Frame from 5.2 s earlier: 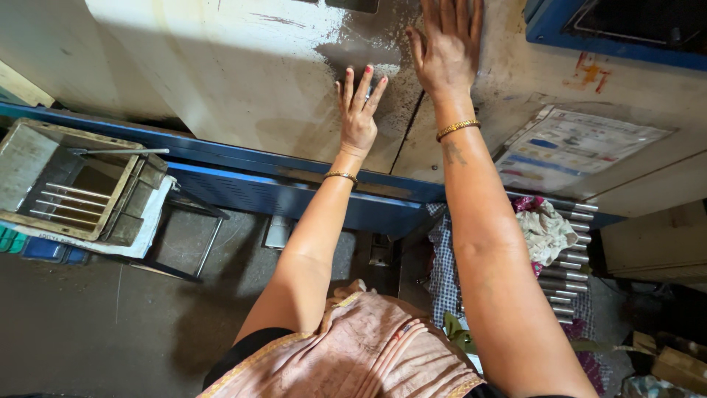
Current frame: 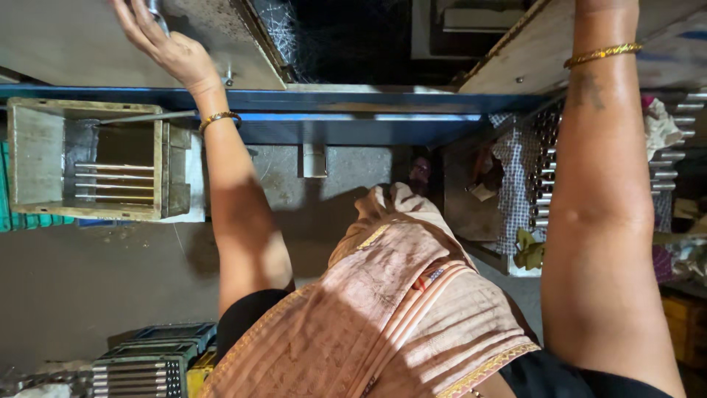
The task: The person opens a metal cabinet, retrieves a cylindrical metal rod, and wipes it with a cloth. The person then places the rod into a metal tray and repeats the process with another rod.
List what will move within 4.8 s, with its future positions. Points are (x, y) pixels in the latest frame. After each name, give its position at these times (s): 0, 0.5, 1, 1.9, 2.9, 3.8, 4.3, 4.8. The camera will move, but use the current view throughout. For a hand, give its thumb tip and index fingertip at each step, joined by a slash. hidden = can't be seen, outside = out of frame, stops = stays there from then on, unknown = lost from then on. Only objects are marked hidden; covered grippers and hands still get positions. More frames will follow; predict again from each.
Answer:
cream sliding metal machine door: (127, 46) (126, 42) (141, 47) stops
shiny machined steel rod: hidden hidden hidden outside outside (422, 102) (473, 208) (554, 240)
left hand: (152, 18)/outside (156, 15)/outside (158, 14)/outside (171, 52)/(148, 17) (167, 44)/(146, 4) (164, 18)/outside outside (162, 48)/(109, 33)

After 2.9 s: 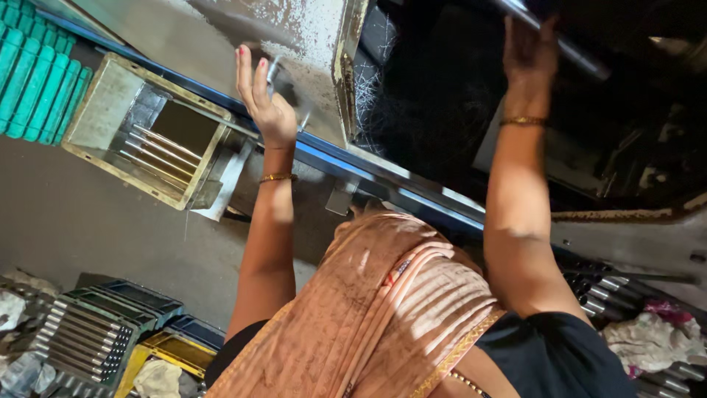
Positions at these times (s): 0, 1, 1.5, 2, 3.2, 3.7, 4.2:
shiny machined steel rod: (547, 33) (464, 212) (471, 329) outside outside stops
dark steel rod with shiny ends: hidden hidden hidden (580, 390) (580, 390) (584, 390) outside
left hand: (262, 74)/(260, 44) (269, 55)/(264, 7) (261, 27)/outside (256, 71)/(219, 47) (504, 351)/(490, 337) (514, 345)/(505, 346) (517, 334)/(523, 327)
right hand: outside (478, 172)/(445, 178) (475, 300)/(467, 299) (532, 369)/(528, 366) (531, 353)/(526, 360) (567, 362)/(550, 357) (586, 365)/(594, 364)

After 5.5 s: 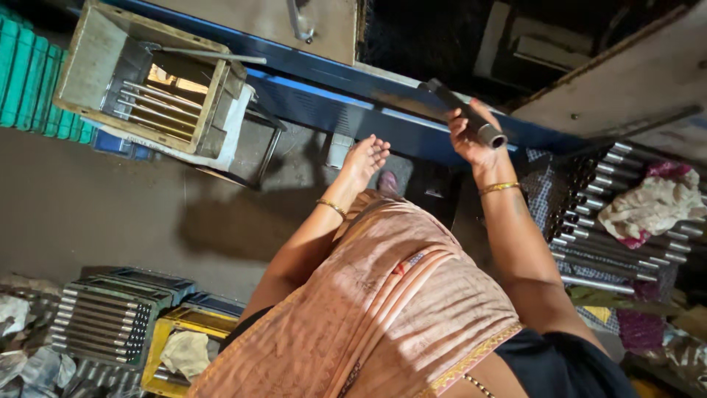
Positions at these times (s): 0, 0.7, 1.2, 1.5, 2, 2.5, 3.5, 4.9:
dark steel rod with shiny ends: (464, 113) (445, 92) (444, 38) outside (432, 53) (389, 16) (428, 53) (442, 40)
left hand: (377, 128)/(383, 136) outside (331, 46)/(302, 16) (326, 60)/(297, 29) (325, 39)/(297, 7) (327, 50)/(300, 19) (317, 61)/(288, 23) (327, 43)/(299, 14)
right hand: (469, 91)/(458, 100) (431, 78)/(424, 87) (427, 49)/(429, 46) (426, 12)/(429, 2) (414, 74)/(412, 58) (373, 45)/(374, 38) (415, 69)/(409, 60) (437, 36)/(429, 40)

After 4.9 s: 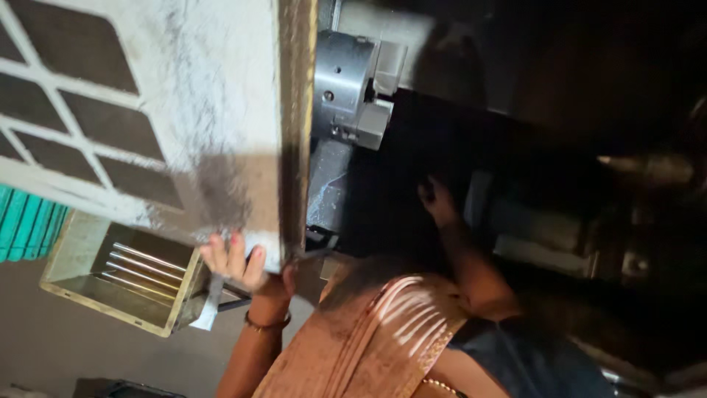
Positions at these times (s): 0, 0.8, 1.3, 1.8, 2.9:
dark steel rod with shiny ends: (426, 189) (467, 191) (497, 164) (486, 124) (484, 116)
left hand: (291, 263)/(261, 246) (300, 219)/(274, 195) (305, 218)/(276, 195) (304, 234)/(277, 205) (305, 257)/(281, 233)
right hand: (425, 168)/(418, 170) (437, 205)/(441, 188) (468, 155)/(476, 139) (473, 119)/(485, 101) (467, 115)/(472, 102)

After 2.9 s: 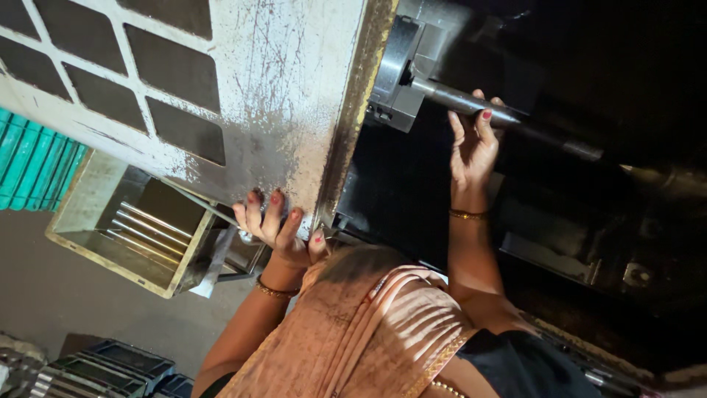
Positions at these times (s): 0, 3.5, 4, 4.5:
dark steel rod with shiny ends: (505, 116) hidden hidden (525, 127)
left hand: (317, 234)/(298, 207) (254, 146)/(247, 141) (283, 147)/(246, 127) unknown
right hand: (489, 113)/(495, 100) outside outside outside

